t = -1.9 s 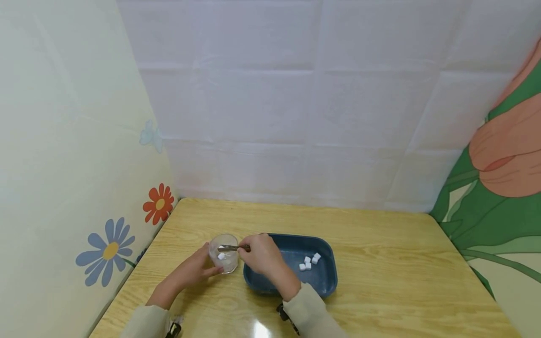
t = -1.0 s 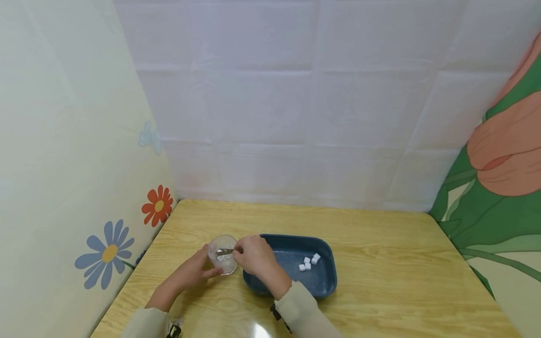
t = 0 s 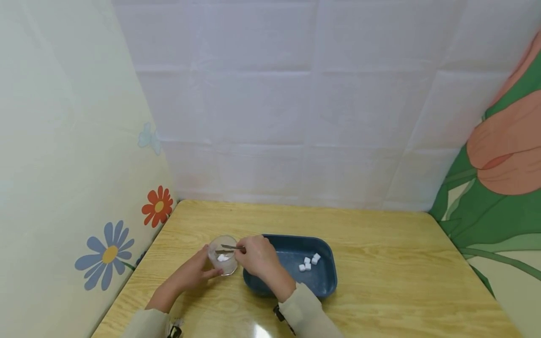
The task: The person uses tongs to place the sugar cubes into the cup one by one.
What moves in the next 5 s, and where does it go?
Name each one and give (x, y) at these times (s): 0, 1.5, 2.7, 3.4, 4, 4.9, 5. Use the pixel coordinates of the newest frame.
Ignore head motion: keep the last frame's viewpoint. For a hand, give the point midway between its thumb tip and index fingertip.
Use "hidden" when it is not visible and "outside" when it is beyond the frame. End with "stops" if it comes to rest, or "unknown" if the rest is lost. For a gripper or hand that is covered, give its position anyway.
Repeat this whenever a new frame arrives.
metal tongs: (232, 249) (283, 239) (316, 248) (321, 253) (322, 258) stops
right hand: (235, 254) (288, 245) (320, 255) (328, 260) (328, 263) stops

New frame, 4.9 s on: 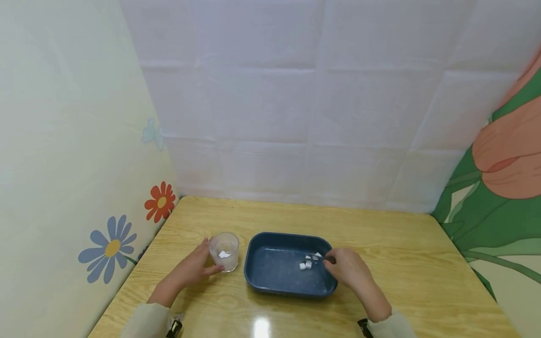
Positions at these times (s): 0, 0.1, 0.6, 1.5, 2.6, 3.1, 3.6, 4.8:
metal tongs: (321, 258) (321, 258) (321, 257) (320, 256) (308, 244) (299, 242) (288, 240) (264, 236)
white sugar cube: (308, 258) (308, 258) (308, 258) (307, 257) (295, 244) (286, 242) (275, 240) (251, 237)
right hand: (328, 264) (327, 264) (327, 264) (326, 261) (314, 249) (306, 247) (294, 245) (269, 243)

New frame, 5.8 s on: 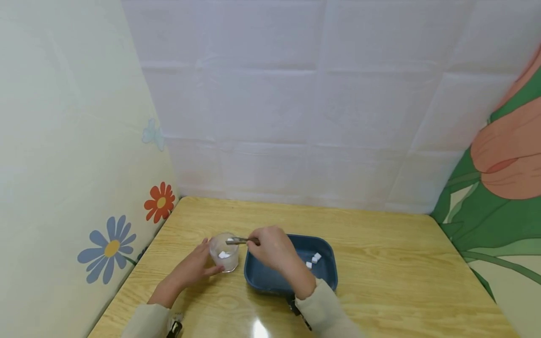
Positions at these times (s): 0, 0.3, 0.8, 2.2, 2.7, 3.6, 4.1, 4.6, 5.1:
metal tongs: (242, 241) (237, 243) (233, 246) (231, 251) (235, 247) (261, 238) (276, 235) (286, 237) (293, 241)
white sugar cube: (229, 241) (225, 244) (222, 247) (221, 254) hidden hidden hidden hidden hidden
right hand: (247, 246) (242, 248) (238, 250) (239, 259) (240, 252) (266, 243) (281, 241) (291, 242) (299, 245)

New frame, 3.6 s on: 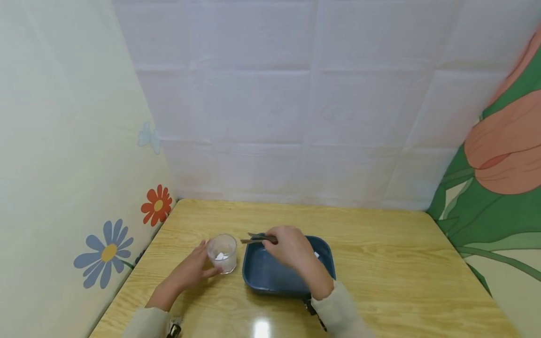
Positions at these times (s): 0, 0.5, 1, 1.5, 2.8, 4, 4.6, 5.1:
metal tongs: (259, 238) (274, 235) (284, 237) (291, 241) (314, 245) (323, 253) stops
right hand: (264, 244) (279, 240) (289, 242) (297, 244) (319, 252) (329, 259) (330, 263) (330, 263)

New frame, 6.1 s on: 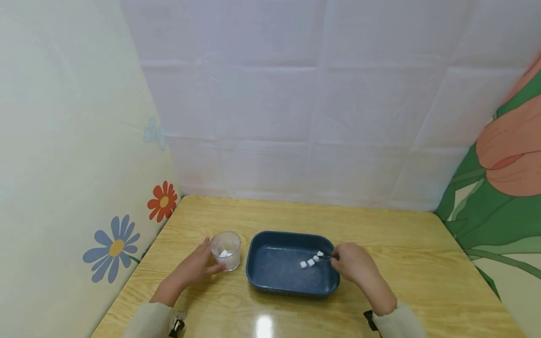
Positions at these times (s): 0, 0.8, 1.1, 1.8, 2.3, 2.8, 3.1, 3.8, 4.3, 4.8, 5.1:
metal tongs: (326, 257) (324, 252) (320, 250) (310, 246) (305, 244) (295, 242) (292, 241) (280, 239) (273, 239) (266, 240) (260, 240)
white sugar cube: (315, 258) (312, 252) (308, 249) (296, 244) (291, 242) (281, 240) (276, 239) (264, 237) (257, 236) (250, 237) (244, 238)
right hand: (335, 264) (332, 258) (328, 255) (318, 252) (312, 249) (302, 246) (298, 245) (286, 242) (279, 242) (272, 243) (266, 244)

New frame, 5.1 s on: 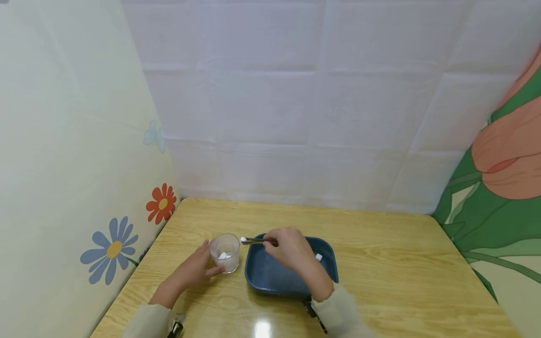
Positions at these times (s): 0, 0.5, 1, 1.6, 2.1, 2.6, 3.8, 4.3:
metal tongs: (259, 241) (252, 242) (246, 245) (241, 246) (237, 249) stops
white sugar cube: (243, 239) (237, 241) (231, 243) (226, 245) (224, 249) (222, 251) (223, 254) hidden
right hand: (265, 245) (258, 247) (252, 248) (246, 251) (242, 252) stops

